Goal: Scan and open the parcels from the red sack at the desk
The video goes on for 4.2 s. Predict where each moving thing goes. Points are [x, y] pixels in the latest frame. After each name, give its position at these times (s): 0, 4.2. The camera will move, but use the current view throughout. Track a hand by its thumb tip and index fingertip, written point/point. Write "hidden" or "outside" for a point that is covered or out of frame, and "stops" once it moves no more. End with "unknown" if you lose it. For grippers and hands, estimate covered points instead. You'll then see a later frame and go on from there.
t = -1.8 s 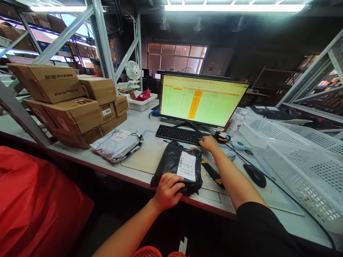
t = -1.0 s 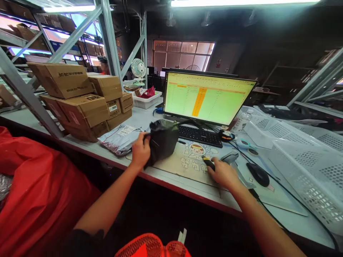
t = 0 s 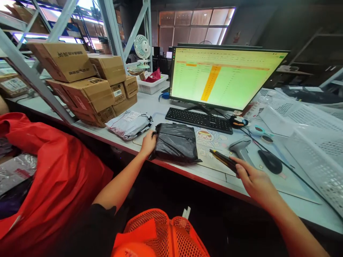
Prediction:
black and yellow utility knife: [226, 161] [216, 149]
grey barcode scanner: [242, 151] [239, 138]
left hand: [156, 134]/[157, 135] [166, 136]/[170, 138]
right hand: [235, 166]/[227, 158] [234, 143]/[239, 147]

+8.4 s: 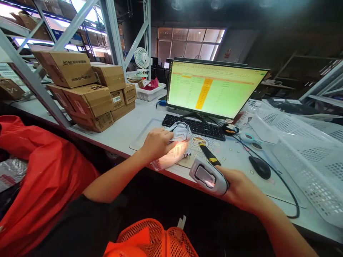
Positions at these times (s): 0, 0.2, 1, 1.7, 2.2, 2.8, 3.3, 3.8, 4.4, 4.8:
white plastic parcel with red markings: [174, 146] [172, 143] [165, 143] [169, 145] [171, 149] [173, 149] [174, 152] [170, 152] stops
black and yellow utility knife: [209, 154] [209, 154] [209, 154] [211, 157] [184, 134] [223, 163] [215, 162] [219, 163] stops
grey barcode scanner: [210, 178] [218, 152] [226, 155] [234, 158] stops
left hand: [175, 142]/[170, 142] [170, 145]/[169, 141] [160, 149]/[156, 146] [159, 152]/[158, 143] [179, 175]/[180, 166] [179, 170]/[179, 169] [178, 153]/[175, 152] [178, 153]/[177, 150] [180, 154]/[175, 155] [179, 158]/[176, 157]
right hand: [211, 187]/[209, 179] [218, 160]/[218, 156] [209, 137]/[211, 133] [203, 145]/[206, 141] [190, 135]/[188, 136] [226, 163]/[226, 164] [211, 152]/[212, 146] [180, 144]/[177, 137] [182, 148]/[179, 136] [180, 151]/[180, 138]

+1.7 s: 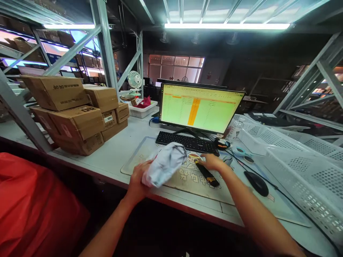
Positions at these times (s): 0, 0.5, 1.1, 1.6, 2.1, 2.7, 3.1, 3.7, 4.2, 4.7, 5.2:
white plastic parcel with red markings: [164, 165] [165, 169] [168, 170] [169, 172] [165, 173] [167, 173] [167, 175] [167, 173] [168, 179] [169, 183] [169, 184]
black and yellow utility knife: [207, 174] [178, 154] [220, 181] [213, 181] [217, 182] stops
left hand: [153, 174]/[152, 164] [176, 201]/[176, 188] [176, 194]/[176, 193] [173, 172]/[170, 172] [173, 173]/[172, 169] [175, 174]/[170, 175] [175, 179]/[172, 178] [175, 174]/[172, 173] [177, 185]/[171, 184] [179, 187]/[179, 178] [178, 187]/[176, 185]
right hand: [198, 161]/[200, 156] [185, 153]/[182, 153] [222, 181]/[223, 181] [207, 169]/[206, 162] [175, 162]/[171, 155] [177, 167]/[173, 154] [176, 171]/[174, 155] [178, 164]/[174, 156] [177, 170]/[172, 158] [180, 172]/[173, 157] [181, 172]/[173, 158]

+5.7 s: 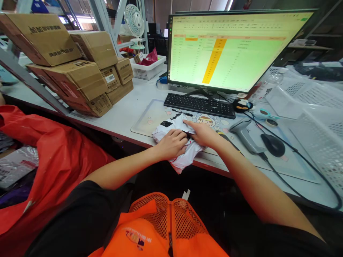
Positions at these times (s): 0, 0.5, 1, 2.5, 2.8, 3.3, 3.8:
white plastic parcel with red markings: [177, 141] [178, 142] [178, 141] [174, 136] [170, 136] [170, 140] [172, 143]
left hand: [186, 146]/[184, 143] [188, 144]/[186, 140] [188, 143]/[186, 138] [196, 141]/[187, 140] [191, 147]/[183, 146] [174, 145]/[173, 140] [176, 139]/[180, 144]
right hand: [190, 134]/[183, 121] [190, 133]/[183, 119] [189, 133]/[183, 119] [187, 121]/[183, 118] [184, 118]/[182, 117] [184, 133]/[184, 122] [227, 143]/[229, 137]

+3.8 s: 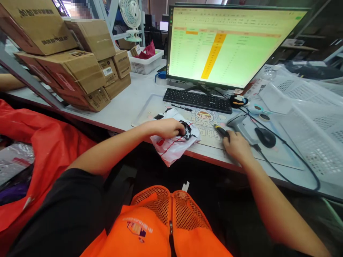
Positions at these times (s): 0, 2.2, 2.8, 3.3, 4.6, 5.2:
black and yellow utility knife: [222, 133] hidden [210, 146] [224, 154] [220, 152] [233, 140]
left hand: [178, 133]/[182, 138] [182, 134]/[188, 129] [186, 137]/[193, 132] [185, 136]/[193, 131] stops

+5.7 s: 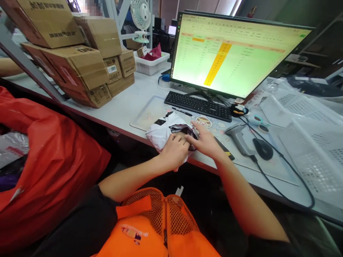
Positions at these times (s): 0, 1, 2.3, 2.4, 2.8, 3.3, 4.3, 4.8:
white plastic parcel with red markings: [171, 136] [160, 135] [168, 138] [172, 135] [161, 163] [148, 189] [145, 190] [150, 198]
left hand: [189, 151]/[187, 148] [169, 157]/[163, 151] [158, 149]/[170, 131] [161, 145]/[169, 133] [152, 165]/[151, 167] [143, 179]/[143, 182] [145, 189]/[147, 187] [150, 194]/[158, 188]
right hand: [188, 134]/[191, 122] [177, 123]/[178, 123] [177, 122]/[180, 125] [179, 123]/[184, 128] [166, 182]/[158, 168] [154, 201]/[147, 201] [161, 188]/[165, 191] [170, 193]/[172, 202]

